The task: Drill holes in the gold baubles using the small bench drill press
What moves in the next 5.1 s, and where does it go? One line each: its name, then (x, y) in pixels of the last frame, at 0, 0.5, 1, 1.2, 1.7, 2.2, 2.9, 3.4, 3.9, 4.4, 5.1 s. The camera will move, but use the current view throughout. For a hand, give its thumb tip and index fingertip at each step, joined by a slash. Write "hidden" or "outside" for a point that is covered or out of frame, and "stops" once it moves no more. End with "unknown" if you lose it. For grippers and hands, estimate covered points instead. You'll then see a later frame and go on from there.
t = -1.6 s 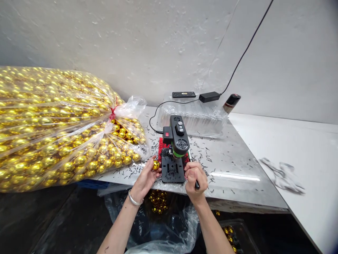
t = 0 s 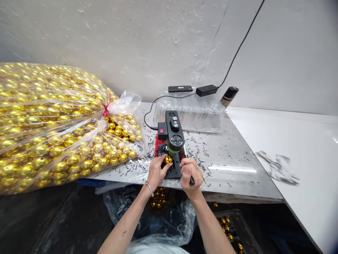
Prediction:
gold bauble: (168, 160) (170, 161) (170, 161) (170, 161) (170, 193) hidden hidden hidden hidden hidden hidden
gold bauble: hidden hidden hidden hidden hidden hidden (129, 148) (161, 157) (168, 161) (166, 160) (170, 161)
left hand: (171, 163)/(169, 156) (172, 164)/(170, 157) (172, 164)/(170, 157) (172, 164)/(171, 157) (170, 197)/(171, 183) (134, 143)/(137, 141) (132, 145)/(131, 141) (164, 158)/(162, 153) (170, 164)/(170, 157) (166, 164)/(167, 156) (172, 164)/(171, 157)

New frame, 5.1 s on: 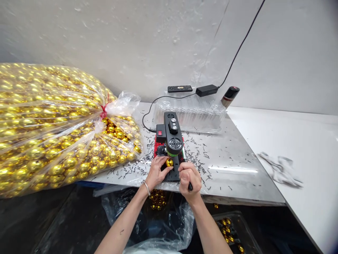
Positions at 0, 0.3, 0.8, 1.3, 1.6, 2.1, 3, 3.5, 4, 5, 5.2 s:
black drill press lever: (190, 186) (187, 185) (185, 186) (196, 180) (194, 182) (193, 183) (195, 183) (188, 185) (196, 182) (192, 183) (192, 184)
gold bauble: (170, 163) (170, 163) (170, 163) (167, 194) hidden hidden hidden hidden hidden hidden hidden
gold bauble: (137, 149) (137, 149) (137, 149) (137, 149) (137, 149) (135, 149) (168, 163) (169, 163) (169, 162) hidden hidden
gold bauble: hidden hidden hidden hidden hidden hidden (135, 147) (135, 147) (135, 147) (131, 142) (128, 152)
left hand: (171, 166)/(170, 159) (172, 166)/(171, 159) (172, 166)/(171, 158) (170, 194)/(166, 179) (140, 147)/(140, 147) (137, 148)/(138, 142) (171, 165)/(169, 158) (172, 165)/(170, 158) (172, 165)/(169, 158) (137, 144)/(136, 140) (128, 151)/(132, 148)
right hand: (183, 173)/(179, 179) (184, 176)/(179, 180) (182, 176)/(177, 179) (188, 165)/(184, 175) (187, 167)/(182, 178) (186, 169)/(182, 178) (186, 168)/(182, 177) (184, 176)/(178, 179) (188, 167)/(182, 175) (186, 169)/(181, 179) (187, 169)/(181, 179)

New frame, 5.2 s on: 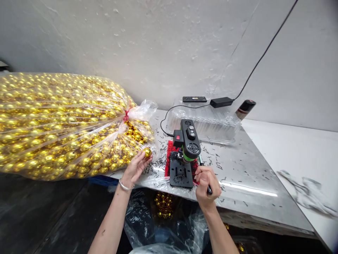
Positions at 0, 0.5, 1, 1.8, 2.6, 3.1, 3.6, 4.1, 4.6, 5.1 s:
black drill press lever: (209, 189) (209, 189) (208, 189) (202, 191) (209, 189) (209, 189) (207, 190) stops
gold bauble: (147, 152) (175, 168) (181, 167) (183, 167) (176, 205) hidden hidden hidden hidden hidden
gold bauble: hidden hidden hidden hidden hidden hidden (150, 142) (168, 166) (180, 167) (182, 168)
left hand: (146, 152)/(149, 149) (177, 169)/(175, 162) (182, 171)/(182, 164) (185, 172)/(182, 164) (174, 212)/(178, 200) (150, 144)/(152, 139) (153, 143)/(152, 139) (171, 166)/(171, 162) (181, 169)/(180, 162) (183, 171)/(182, 164)
right hand: (203, 174)/(197, 183) (203, 174)/(197, 183) (202, 175)/(197, 185) (197, 182)/(192, 185) (203, 174)/(199, 185) (202, 174)/(198, 184) (201, 175)/(197, 184) (201, 176)/(196, 185) (201, 177)/(195, 185) (200, 178)/(194, 183)

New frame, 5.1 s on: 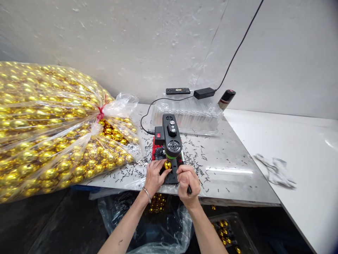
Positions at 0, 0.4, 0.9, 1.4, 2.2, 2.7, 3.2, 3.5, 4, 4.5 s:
black drill press lever: (189, 188) (187, 188) (183, 188) (195, 183) (192, 185) (192, 186) (191, 187) (189, 189) (186, 188) (193, 186)
gold bauble: (167, 165) (168, 165) (168, 165) (164, 201) hidden hidden hidden hidden hidden hidden
gold bauble: hidden hidden hidden hidden (133, 142) (158, 165) (166, 164) stops
left hand: (169, 168)/(168, 161) (170, 169)/(168, 161) (170, 169)/(168, 160) (165, 206)/(166, 192) (136, 143)/(137, 141) (159, 165)/(158, 160) (169, 167)/(167, 160) stops
right hand: (183, 176)/(178, 182) (183, 180)/(178, 183) (181, 179)/(176, 182) (188, 167)/(183, 179) (186, 170)/(181, 181) (186, 170)/(180, 181) (185, 172)/(180, 183) (184, 175)/(178, 182) (183, 180)/(177, 182) (187, 170)/(181, 178)

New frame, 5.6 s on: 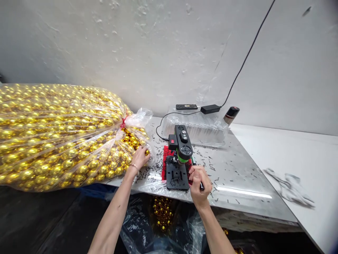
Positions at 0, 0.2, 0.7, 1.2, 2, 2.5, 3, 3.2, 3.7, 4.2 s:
black drill press lever: (201, 186) (201, 186) (201, 187) (200, 187) (197, 190) (195, 190) (207, 179) (203, 184) (202, 186) (201, 186)
gold bauble: (147, 152) (149, 163) (174, 171) (176, 171) (178, 172) (178, 172) (176, 184) (174, 210) hidden hidden
left hand: (148, 154)/(149, 151) (151, 162)/(151, 156) (176, 172)/(174, 167) (178, 174)/(177, 167) (180, 175)/(178, 168) (179, 175)/(178, 168) (178, 189)/(177, 178) (176, 216)/(177, 201) (137, 145)/(138, 143) (149, 154)/(151, 152)
right hand: (196, 173)/(191, 182) (196, 173)/(191, 181) (196, 174)/(191, 183) (195, 174)/(190, 183) (193, 180)/(188, 184) (192, 182)/(187, 185) (198, 167)/(195, 177) (197, 171)/(193, 180) stops

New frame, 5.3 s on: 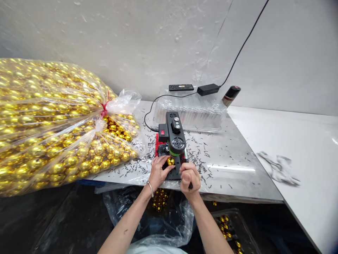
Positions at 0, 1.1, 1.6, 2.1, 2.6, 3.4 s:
gold bauble: (171, 162) (167, 201) hidden hidden hidden hidden
gold bauble: hidden hidden hidden (146, 151) (167, 162) (170, 161)
left hand: (173, 164)/(171, 157) (168, 206)/(170, 191) (130, 140)/(133, 138) (146, 151)/(146, 149) (169, 164)/(167, 157) (172, 164)/(170, 158)
right hand: (186, 174)/(181, 179) (190, 168)/(184, 177) (189, 169)/(184, 179) (189, 169)/(184, 179) (188, 169)/(184, 179) (185, 176)/(179, 179)

